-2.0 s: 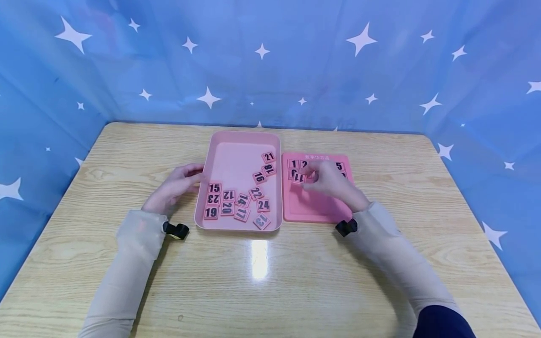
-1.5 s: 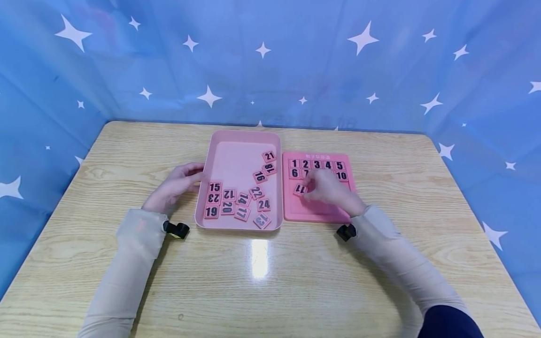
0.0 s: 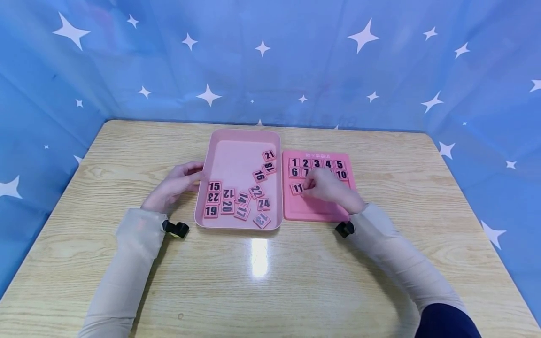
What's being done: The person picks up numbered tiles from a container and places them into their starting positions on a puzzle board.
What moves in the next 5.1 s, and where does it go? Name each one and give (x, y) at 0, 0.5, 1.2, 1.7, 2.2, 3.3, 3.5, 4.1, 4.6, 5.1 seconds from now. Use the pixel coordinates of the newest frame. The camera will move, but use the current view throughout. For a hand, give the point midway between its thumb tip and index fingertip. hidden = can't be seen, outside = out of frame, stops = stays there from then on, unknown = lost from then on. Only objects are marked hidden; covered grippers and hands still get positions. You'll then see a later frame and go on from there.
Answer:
pink number 12 tile: (228, 192) (228, 192) (228, 192) (228, 192) (229, 193) (238, 182) (255, 176) (309, 182) (316, 189) (315, 190)
right hand: (309, 194) (306, 192) (292, 169) (248, 179) (236, 192) (248, 184) (265, 179) (320, 185) (326, 193) (325, 190)

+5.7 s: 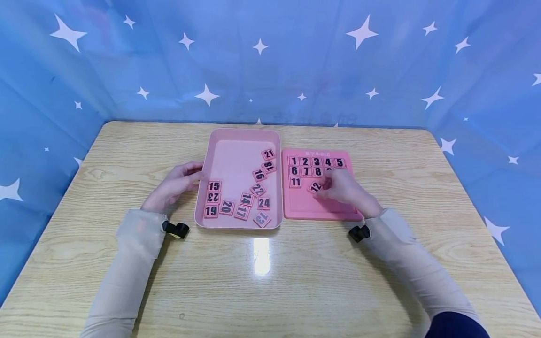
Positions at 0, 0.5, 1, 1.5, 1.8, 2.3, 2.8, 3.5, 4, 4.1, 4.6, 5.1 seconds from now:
right hand: (324, 193) (323, 192) (320, 190) (309, 173) (282, 164) (272, 169) (277, 154) (262, 158) (253, 162) (253, 163) (261, 179) (268, 198)

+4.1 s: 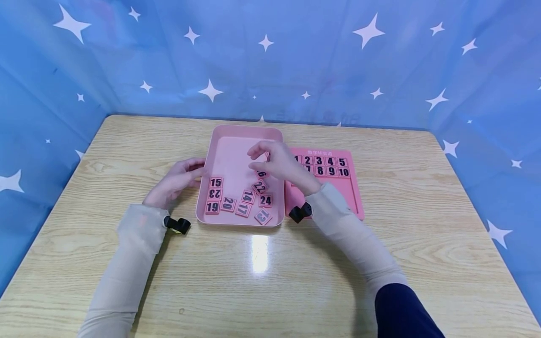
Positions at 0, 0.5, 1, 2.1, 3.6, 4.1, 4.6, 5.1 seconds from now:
pink number 13 tile: (263, 217) (263, 217) (263, 217) (263, 217) (262, 216) (278, 195) (316, 191) (330, 192)
right hand: (256, 160) (264, 177) (270, 196) (271, 217) (269, 217) (286, 197) (324, 194) (338, 196)

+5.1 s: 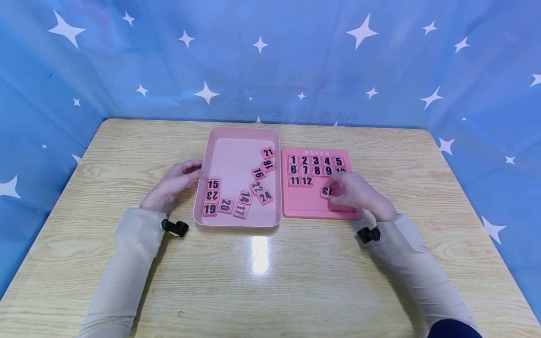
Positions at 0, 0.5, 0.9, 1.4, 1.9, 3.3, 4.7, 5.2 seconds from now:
pink number 13 tile: (327, 192) (326, 191) (324, 184) (319, 182) stops
pink number 14 tile: (245, 197) (245, 197) (245, 197) (245, 197) (245, 197) (244, 198) (282, 180) (323, 181)
right hand: (335, 195) (334, 194) (333, 190) (331, 189) (329, 183) (251, 197) (290, 182) (332, 182)

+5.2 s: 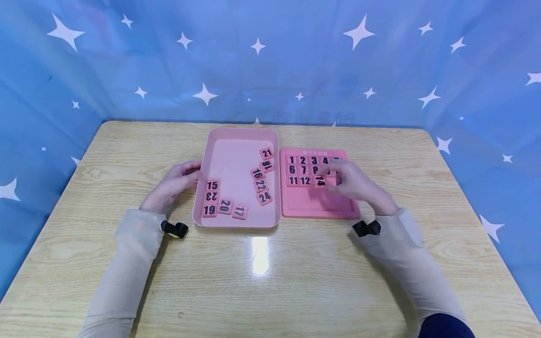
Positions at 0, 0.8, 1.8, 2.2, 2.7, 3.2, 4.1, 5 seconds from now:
pink number 14 tile: (320, 181) (333, 193) (330, 182) stops
right hand: (330, 182) (345, 192) (339, 184) (340, 182) (313, 166) (262, 169) (219, 172) (220, 182)

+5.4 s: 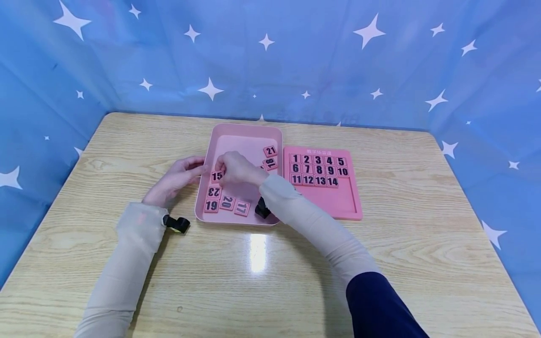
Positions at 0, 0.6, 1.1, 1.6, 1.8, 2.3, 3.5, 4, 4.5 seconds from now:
pink number 15 tile: (217, 176) (246, 160) (297, 162) (338, 175) (344, 179) stops
right hand: (224, 179) (253, 161) (304, 164) (346, 177) (352, 181) (355, 184) (346, 174) (306, 164) (283, 160)

